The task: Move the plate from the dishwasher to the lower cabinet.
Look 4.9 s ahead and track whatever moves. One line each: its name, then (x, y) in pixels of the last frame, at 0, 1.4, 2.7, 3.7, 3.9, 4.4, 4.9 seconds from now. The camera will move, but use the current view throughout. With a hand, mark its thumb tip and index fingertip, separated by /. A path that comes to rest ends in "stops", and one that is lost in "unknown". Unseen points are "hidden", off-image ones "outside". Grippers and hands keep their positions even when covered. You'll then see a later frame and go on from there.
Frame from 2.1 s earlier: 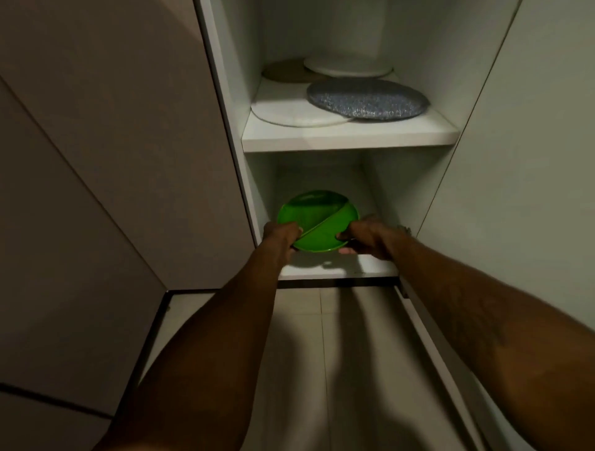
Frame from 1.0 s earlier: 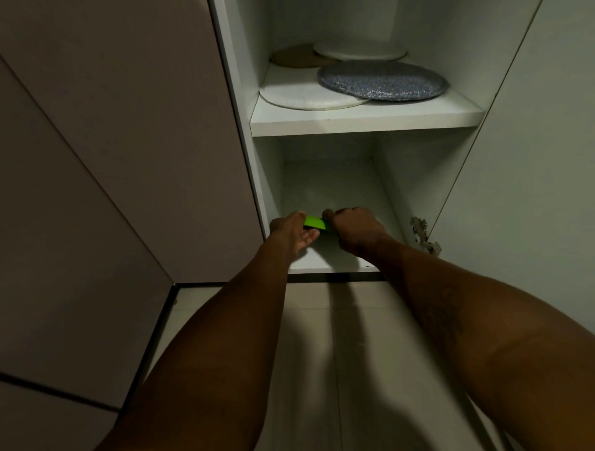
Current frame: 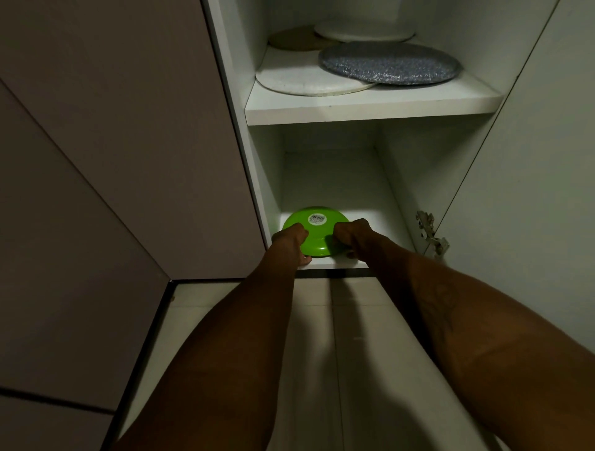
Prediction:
green divided plate: (316, 232) (314, 232) (312, 196) (312, 196) (312, 196) (312, 196) hidden
cabinet door with black handle: (537, 219) (537, 219) (537, 219) (538, 207) (525, 192) (463, 95) (437, 70)
left hand: (308, 236)/(296, 237) (301, 222)/(300, 235) unknown

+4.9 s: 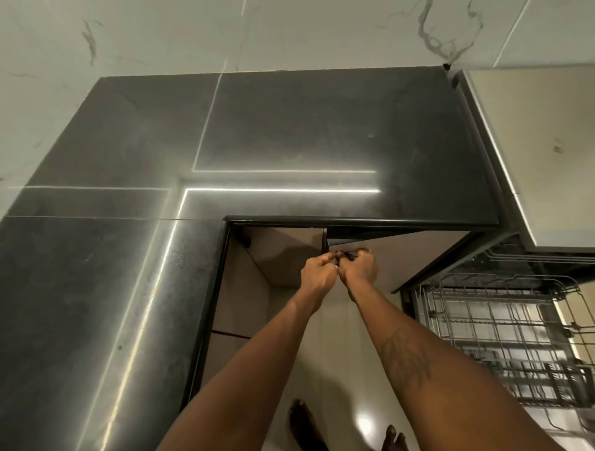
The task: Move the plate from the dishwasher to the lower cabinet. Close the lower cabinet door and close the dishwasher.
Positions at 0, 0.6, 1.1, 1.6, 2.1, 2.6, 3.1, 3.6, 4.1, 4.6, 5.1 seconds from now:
cabinet door with black handle: (392, 257) (393, 255) (379, 256) stops
wire dishwasher rack with cutlery basket: (511, 342) (511, 342) (511, 342) (511, 342) (511, 342) (511, 342) (511, 342) (511, 342) (511, 342) (525, 349) (523, 321)
left hand: (336, 269)/(338, 258) (334, 245)/(341, 239) (339, 265)/(336, 258) (388, 307)/(373, 291) (455, 381)/(416, 337) outside/(515, 414) outside outside outside/(588, 436) (550, 436)/(552, 433) (543, 411)/(544, 396)
right hand: (341, 256)/(347, 255) (336, 244)/(343, 232) (339, 261)/(356, 245) (389, 307)/(398, 271) (460, 378)/(469, 324) outside outside outside outside (576, 438)/(563, 434) (568, 403)/(553, 393)

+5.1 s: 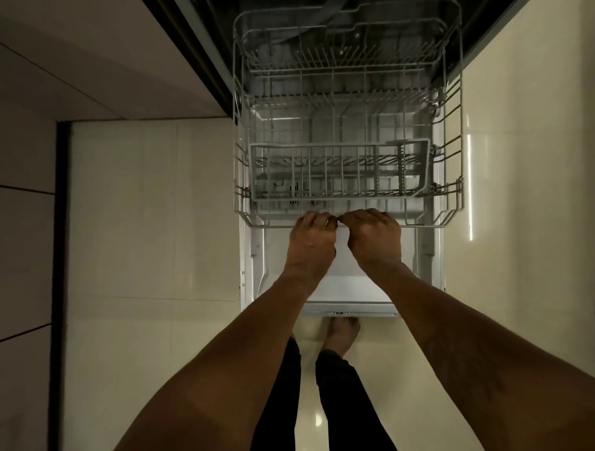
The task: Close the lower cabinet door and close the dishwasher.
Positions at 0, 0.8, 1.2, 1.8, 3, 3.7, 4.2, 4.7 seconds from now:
wire dishwasher rack with cutlery basket: (344, 121) (345, 51) (341, 27) outside (341, 5) stops
left hand: (321, 241)/(330, 222) (340, 170)/(332, 125) (334, 136)/(330, 87) (333, 95)/(330, 48) (317, 181)/(308, 156) unknown
right hand: (360, 229)/(344, 218) (336, 171)/(341, 133) (342, 139)/(342, 97) (343, 98)/(342, 54) (343, 190)/(344, 150) (344, 313)/(338, 316) unknown

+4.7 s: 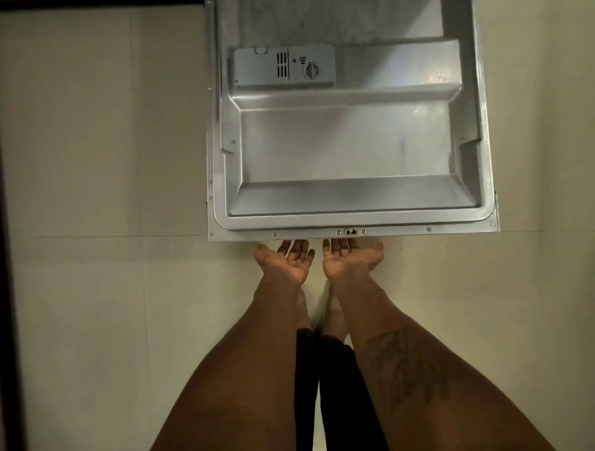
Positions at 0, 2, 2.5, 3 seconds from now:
steel dishwasher door: (348, 102) hidden hidden outside

